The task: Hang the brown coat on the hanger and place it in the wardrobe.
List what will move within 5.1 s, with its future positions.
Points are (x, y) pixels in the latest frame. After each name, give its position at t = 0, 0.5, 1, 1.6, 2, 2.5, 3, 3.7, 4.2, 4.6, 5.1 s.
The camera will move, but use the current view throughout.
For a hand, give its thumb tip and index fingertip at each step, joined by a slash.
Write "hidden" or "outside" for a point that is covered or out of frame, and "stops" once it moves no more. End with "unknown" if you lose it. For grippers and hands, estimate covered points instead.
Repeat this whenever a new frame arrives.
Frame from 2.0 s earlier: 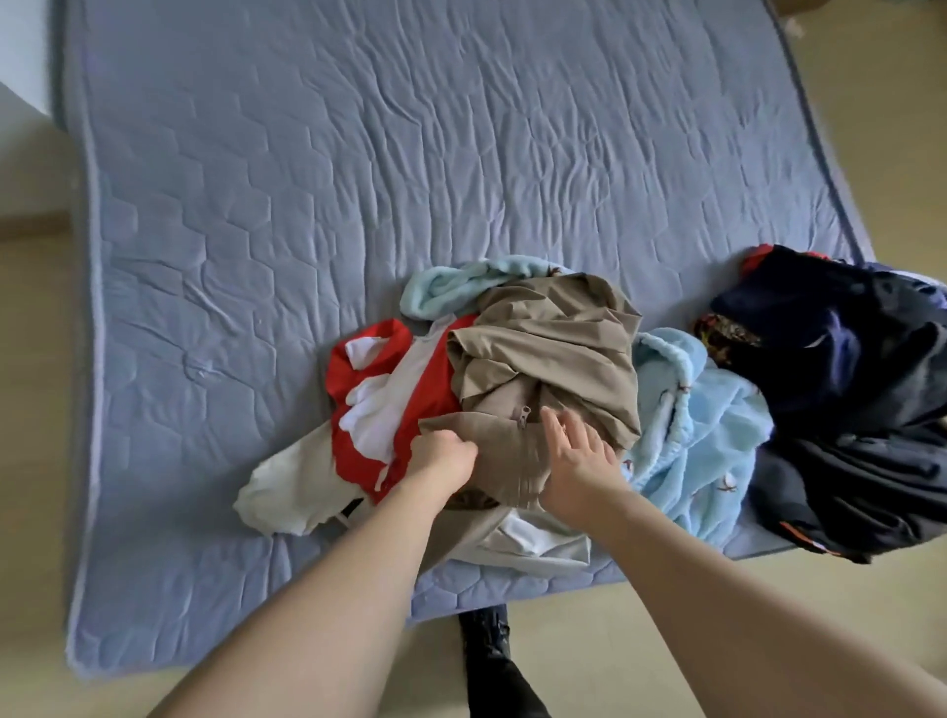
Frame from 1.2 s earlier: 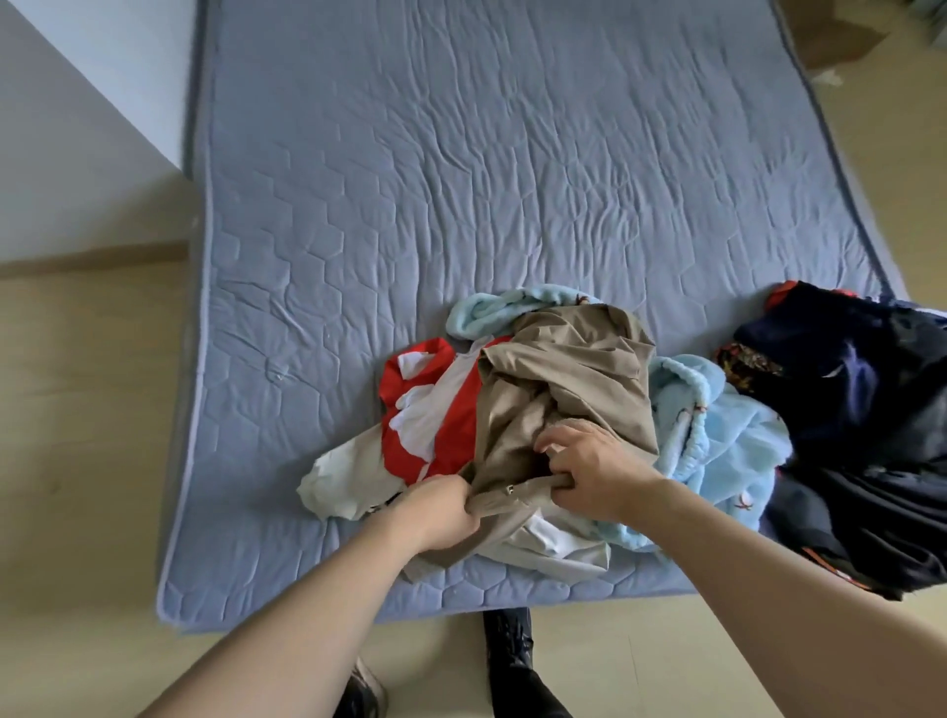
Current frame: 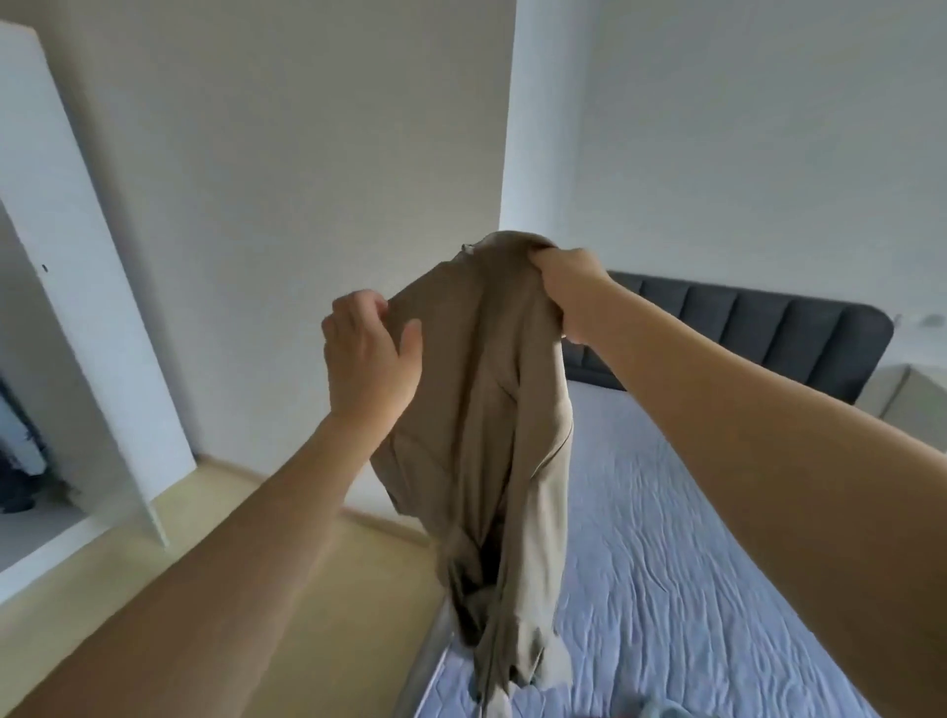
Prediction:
brown zip coat: (488, 437) (356, 448) (153, 471) outside outside outside outside outside outside outside outside
left hand: (409, 324)/(380, 312) (285, 435)/(295, 441) (101, 325)/(121, 303) outside outside outside outside outside outside outside outside
right hand: (530, 254)/(529, 270) (470, 255)/(461, 267) (279, 419)/(300, 381) (66, 348)/(45, 357) unknown

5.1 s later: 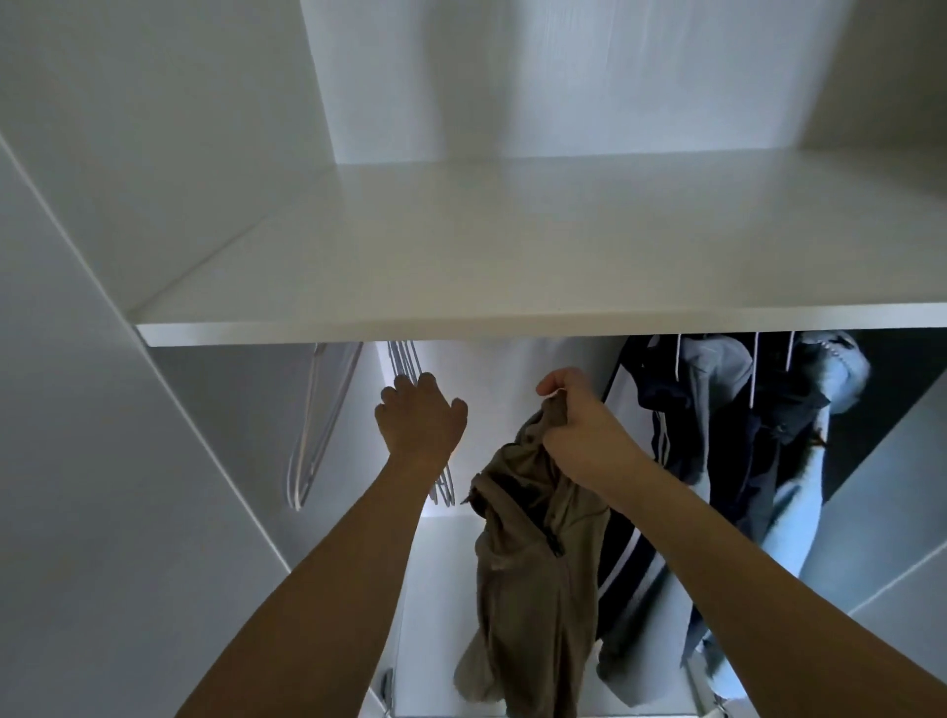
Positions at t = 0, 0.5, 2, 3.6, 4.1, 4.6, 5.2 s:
brown zip coat: (537, 563) (554, 562) outside outside outside outside outside
white wire hanger: hidden (431, 410) outside (836, 516) outside outside outside
left hand: (454, 399)/(427, 396) (423, 394)/(415, 388) outside (763, 640)/(714, 631) (658, 551)/(699, 560) (732, 431)/(722, 522) (613, 455)/(619, 505)
right hand: (554, 427)/(536, 391) (579, 402)/(552, 383) (630, 464)/(635, 518) outside outside outside outside

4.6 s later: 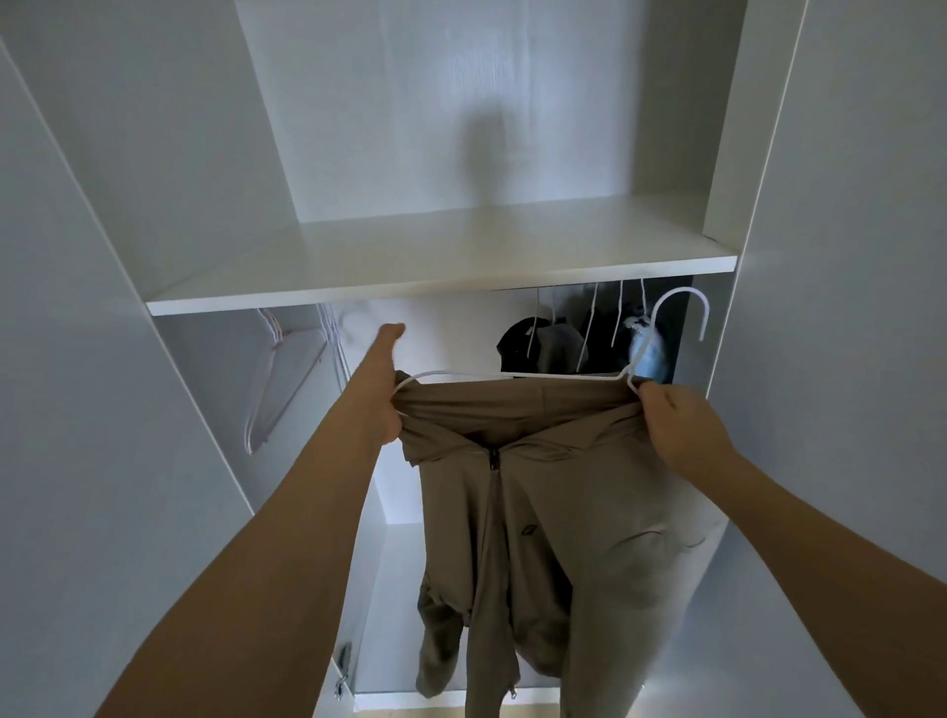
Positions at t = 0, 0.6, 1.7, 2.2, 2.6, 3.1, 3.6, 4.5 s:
brown zip coat: (555, 533) (573, 538) (425, 580) (354, 620) (410, 544) (466, 491) (486, 484) (488, 480)
white wire hanger: (577, 407) (582, 418) (406, 442) (357, 471) (399, 397) (444, 355) (487, 334) (490, 328)
left hand: (413, 322)/(421, 372) (378, 348)/(375, 370) (349, 459)/(346, 476) (323, 514)/(325, 526) (382, 435)/(395, 442) (447, 392)/(451, 389) (485, 369)/(486, 355) (483, 356)/(485, 347)
right hand: (640, 378)/(643, 418) (589, 376)/(617, 415) (422, 420)/(442, 444) (412, 434)/(415, 425) (483, 406)/(489, 370) (532, 392)/(539, 367) (546, 387)/(562, 358) (541, 382)/(554, 363)

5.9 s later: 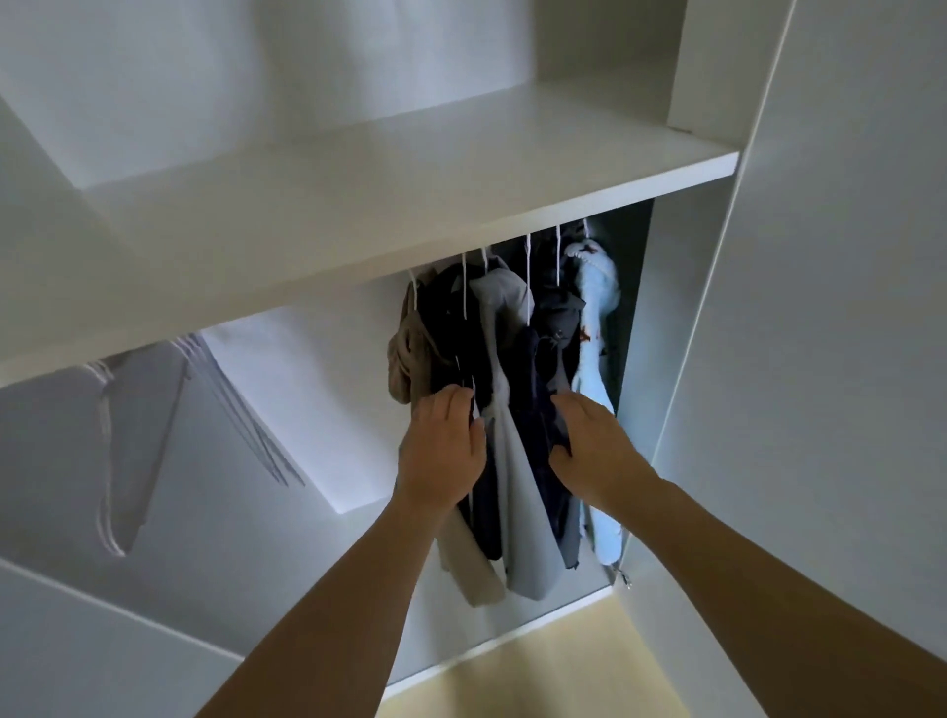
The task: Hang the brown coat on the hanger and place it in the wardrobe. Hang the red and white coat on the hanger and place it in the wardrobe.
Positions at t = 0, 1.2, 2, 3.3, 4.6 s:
left hand: (477, 415)/(469, 396) outside unknown

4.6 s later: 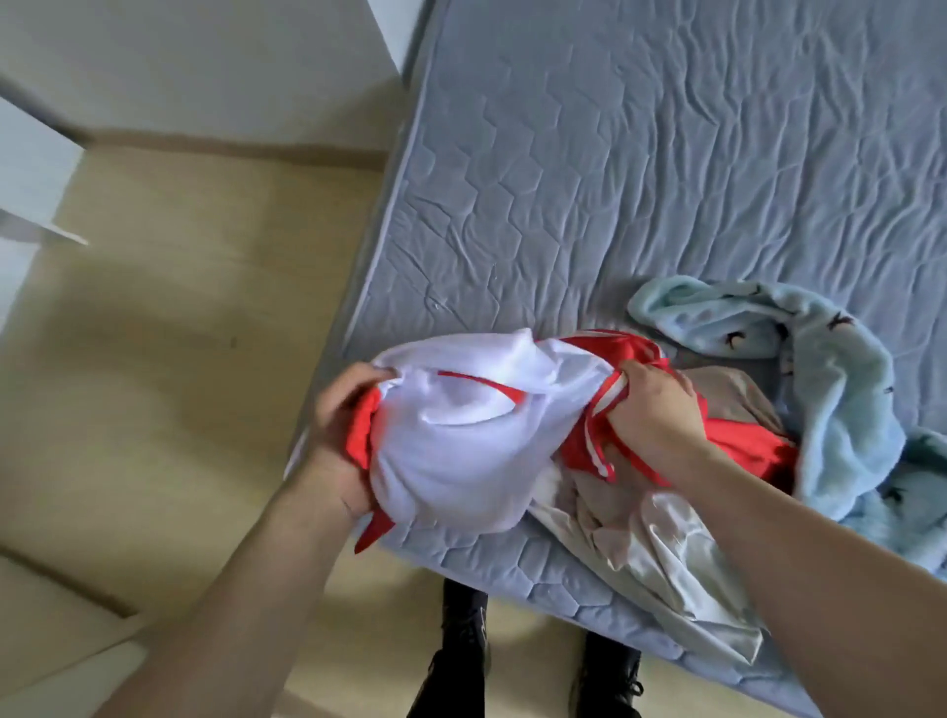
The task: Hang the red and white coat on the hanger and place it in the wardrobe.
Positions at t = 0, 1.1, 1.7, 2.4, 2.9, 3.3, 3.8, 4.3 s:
red and white coat: (511, 422) hidden hidden outside outside outside outside outside

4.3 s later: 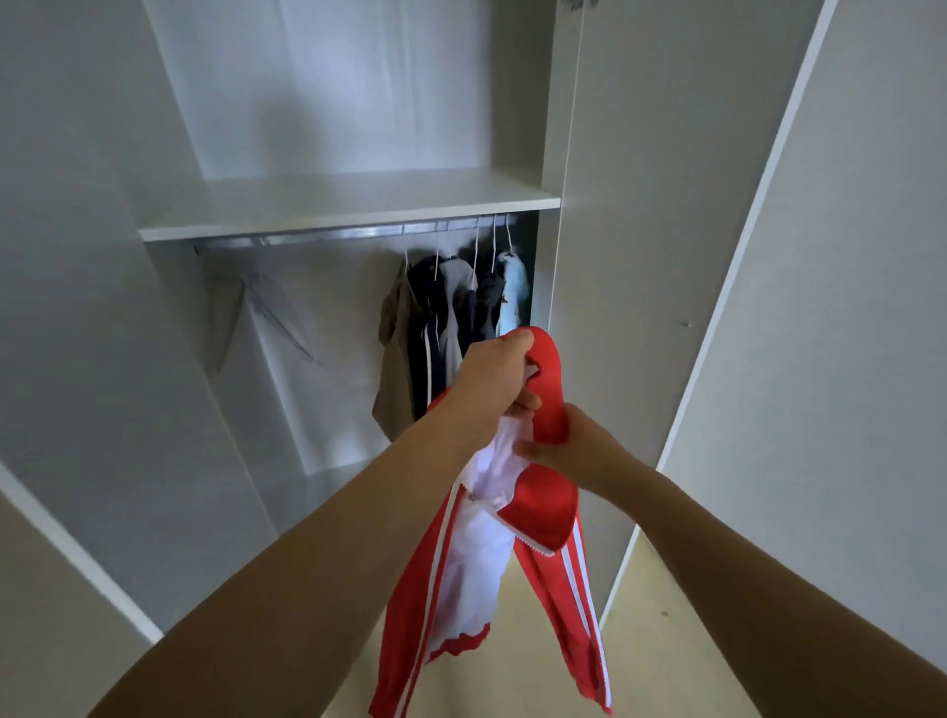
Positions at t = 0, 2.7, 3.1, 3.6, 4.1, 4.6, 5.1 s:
red and white coat: (496, 533) (368, 364) (362, 363) (382, 362) (388, 360) (378, 364) (374, 372)
white wire hanger: hidden (304, 306) (307, 294) (327, 289) (339, 296) (338, 285) (335, 292)
left hand: (526, 334)/(534, 354) (295, 297)/(299, 298) (298, 287)/(303, 292) (318, 282)/(323, 288) (326, 300)/(337, 299) (319, 283)/(331, 286) (318, 295)/(325, 302)
right hand: (513, 447)/(528, 425) (360, 298)/(364, 309) (360, 294)/(364, 306) (377, 290)/(385, 306) (382, 294)/(387, 309) (375, 297)/(382, 310) (373, 305)/(378, 319)

